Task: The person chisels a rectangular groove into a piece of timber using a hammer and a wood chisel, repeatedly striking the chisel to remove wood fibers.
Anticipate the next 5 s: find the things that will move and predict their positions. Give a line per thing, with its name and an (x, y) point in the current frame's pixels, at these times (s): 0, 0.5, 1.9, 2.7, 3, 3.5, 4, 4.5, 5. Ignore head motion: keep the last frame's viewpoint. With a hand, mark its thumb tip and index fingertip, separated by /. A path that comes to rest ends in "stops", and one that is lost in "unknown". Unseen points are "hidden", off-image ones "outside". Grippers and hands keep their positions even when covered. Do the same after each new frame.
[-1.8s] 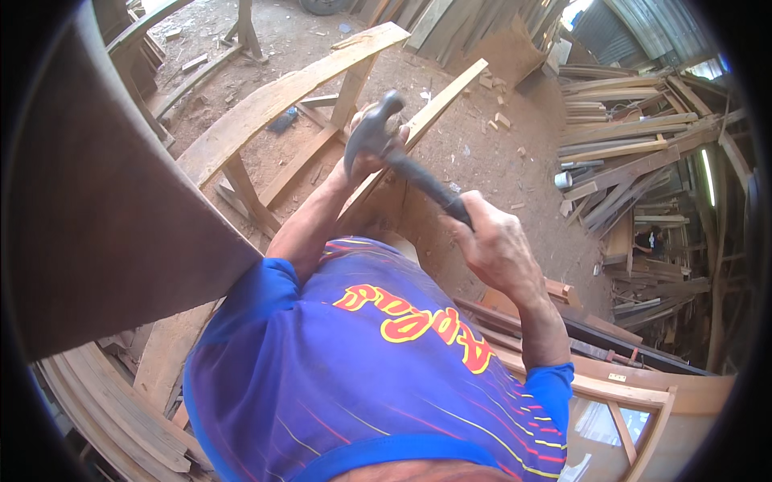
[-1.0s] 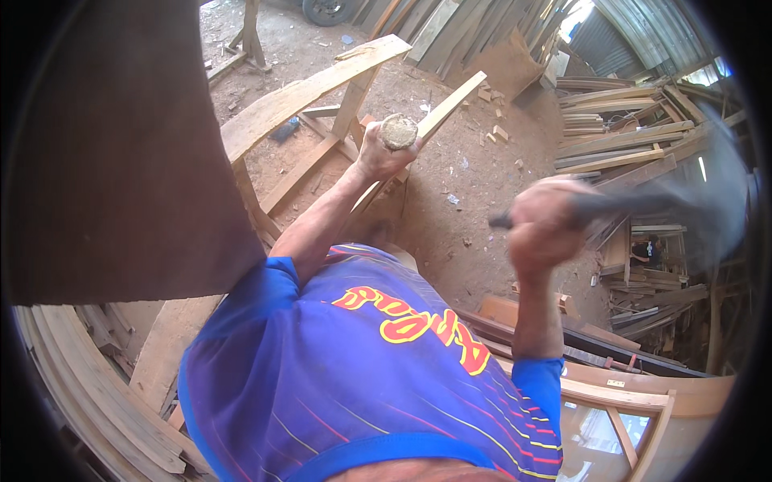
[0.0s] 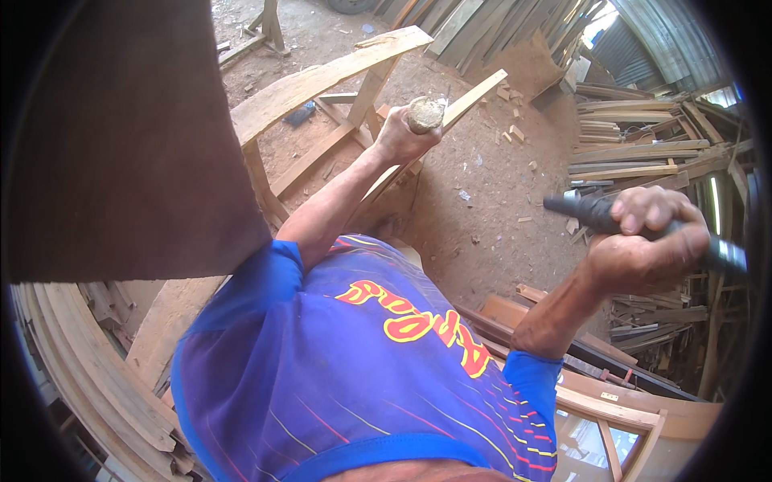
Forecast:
black-handled claw hammer: (675, 234) (689, 203) (468, 223) (463, 212) (504, 170) (517, 136) (474, 147) (459, 143) (479, 199)
wooden-handled chisel: (421, 120) (436, 118) (459, 100) (425, 122) (424, 123) (431, 118) (432, 118) (426, 118) (442, 91)
left hand: (440, 123)/(436, 126) (452, 126)/(448, 116) (474, 107)/(469, 102) (449, 122)/(447, 118) (445, 127)/(438, 130) (447, 120)/(444, 109) (451, 120)/(446, 112) (449, 125)/(446, 106) (463, 103)/(454, 104)
right hand: (706, 235)/(665, 206) (679, 195)/(644, 205) (457, 238)/(454, 249) (455, 230)/(456, 240) (486, 195)/(490, 201) (512, 179)/(518, 180) (478, 174)/(485, 180) (467, 173)/(472, 179) (472, 206)/(469, 219)

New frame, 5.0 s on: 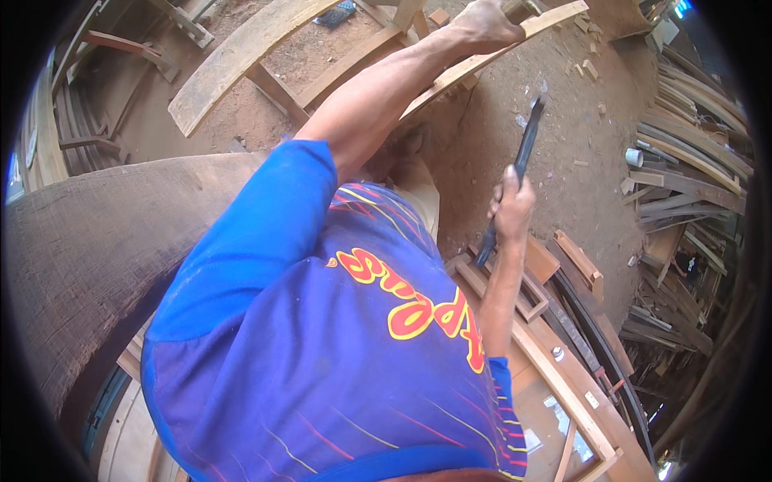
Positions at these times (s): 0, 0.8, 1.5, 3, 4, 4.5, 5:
black-handled claw hammer: (521, 163) hidden hidden (549, 124) (499, 97) (503, 111) (490, 189)
wooden-handled chisel: (492, 14) outside outside (472, 49) (455, 42) (459, 59) (489, 50)
left hand: (521, 36)/(509, 34) (501, 14)/(482, 11) outside (496, 66)/(496, 55) (492, 55)/(487, 49) (493, 71)/(496, 53) (511, 64)/(498, 65)
right hand: (510, 170)/(503, 183) (456, 250)/(452, 260) (465, 253)/(462, 264) (537, 200)/(548, 201) (503, 159)/(519, 158) (495, 176)/(524, 167) (476, 204)/(476, 212)

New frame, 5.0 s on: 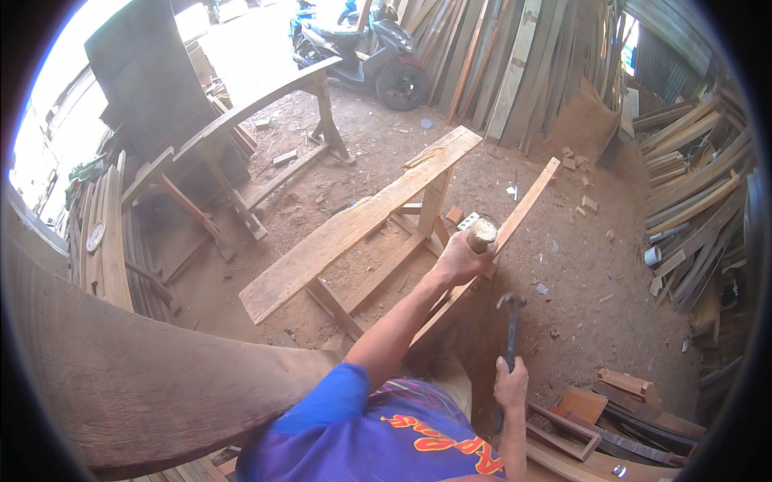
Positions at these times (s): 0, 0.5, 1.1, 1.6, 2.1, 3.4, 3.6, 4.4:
black-handled claw hammer: (510, 346) hidden hidden hidden hidden (550, 311) (560, 275) (479, 245)
wooden-handled chisel: (479, 239) (485, 224) (437, 228) (418, 265) (434, 265) (426, 302) (431, 302) (448, 329)
left hand: (496, 244)/(488, 248) (497, 232)/(495, 226) (465, 215)/(457, 221) (433, 247)/(427, 242) (446, 261)/(443, 242) (430, 279)/(425, 284) (439, 277)/(433, 282) (446, 310)/(442, 315)
right hand: (500, 361)/(503, 368) (474, 411)/(474, 421) (479, 430)/(479, 439) (486, 389)/(487, 397) (515, 364)/(496, 371) (554, 324)/(560, 324) (556, 285)/(559, 286) (495, 254)/(497, 249)

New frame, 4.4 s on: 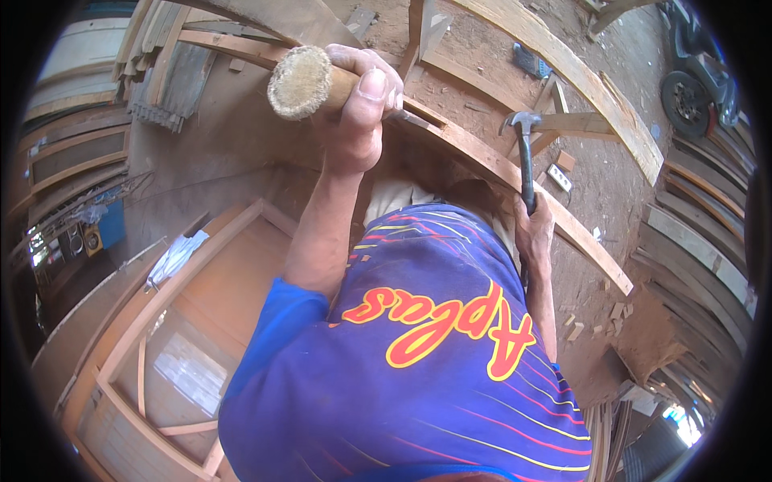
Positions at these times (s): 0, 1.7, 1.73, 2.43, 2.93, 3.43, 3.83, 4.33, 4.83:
black-handled claw hammer: (527, 175) (531, 162) (537, 159) (725, 123) (553, 77) (538, 66) (739, 158) hidden (746, 205)
wooden-handled chisel: (347, 93) (443, 101) (447, 99) (451, 49) (466, 52) (446, 40) (470, 37) stops
left hand: (372, 79)/(371, 81) (472, 85)/(465, 91) (478, 87)/(470, 95) (473, 58)/(462, 57) (493, 64)/(483, 47) (476, 49)/(463, 51) (501, 53)/(485, 43) stops
right hand: (518, 197)/(526, 200) (531, 193)/(538, 197) (536, 189)/(542, 192) (668, 123)/(671, 104) (575, 146)/(590, 141) (581, 107)/(584, 93) (652, 117)/(662, 108) (708, 124)/(711, 112) (703, 128)/(705, 112)

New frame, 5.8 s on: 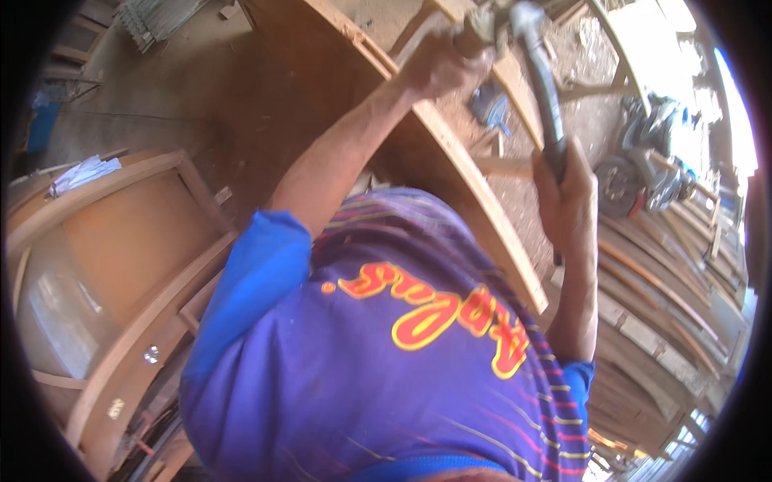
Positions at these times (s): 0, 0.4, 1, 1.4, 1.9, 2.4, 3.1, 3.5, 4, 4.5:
black-handled claw hammer: (548, 106) (501, 168) (549, 136) (528, 101) (525, 102) (502, 156) (494, 160) (503, 154) (617, 104) (569, 89)
wooden-handled chisel: (468, 42) (441, 37) (472, 59) (470, 48) (469, 35) (418, 25) (486, 64) (485, 61) (478, 55) (472, 48)
left hand: (488, 73)/(483, 59) (486, 26)/(474, 20) (497, 75)/(493, 69) (493, 65)/(494, 51) (486, 71)/(490, 51) (455, 7)/(451, 4) (509, 91)/(503, 76) (504, 84)/(501, 72) (495, 74)/(495, 62) (494, 71)/(491, 60)
right hand: (536, 161)/(546, 166) (489, 184)/(490, 188) (526, 153)/(527, 159) (548, 163)/(557, 156) (535, 163)/(540, 159) (493, 170)/(494, 178) (486, 180)/(486, 183) (492, 173)/(493, 177) (591, 148)/(594, 152) (556, 131)/(561, 141)

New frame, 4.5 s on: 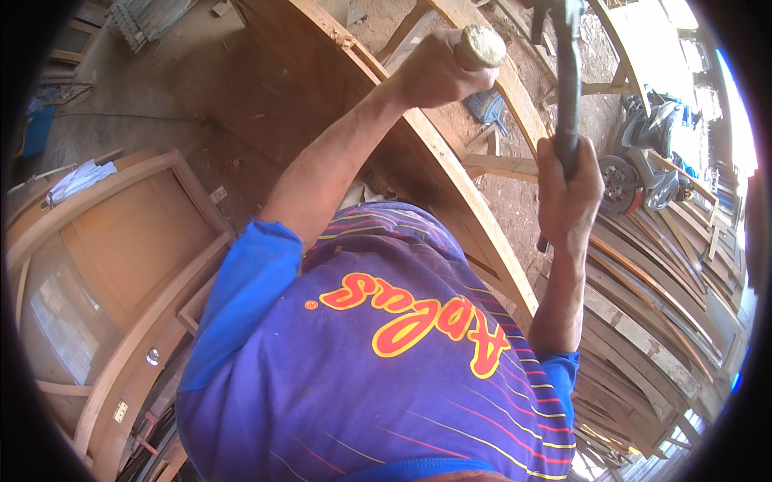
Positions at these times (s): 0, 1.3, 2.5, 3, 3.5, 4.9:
black-handled claw hammer: (567, 102) (747, 253) (490, 163) (490, 156) (531, 117) (491, 169)
wooden-handled chisel: (469, 55) (475, 60) (414, 33) (463, 79) (467, 66) (380, 25)
left hand: (491, 80)/(488, 68) (490, 77)/(490, 68) (456, 41)/(450, 35) (491, 92)/(483, 81) (484, 90)/(482, 68) outside
right hand: (551, 145)/(556, 155) (692, 214)/(707, 198) (476, 179)/(478, 185) (484, 172)/(486, 179) (553, 178)/(562, 171) (477, 178)/(478, 185)

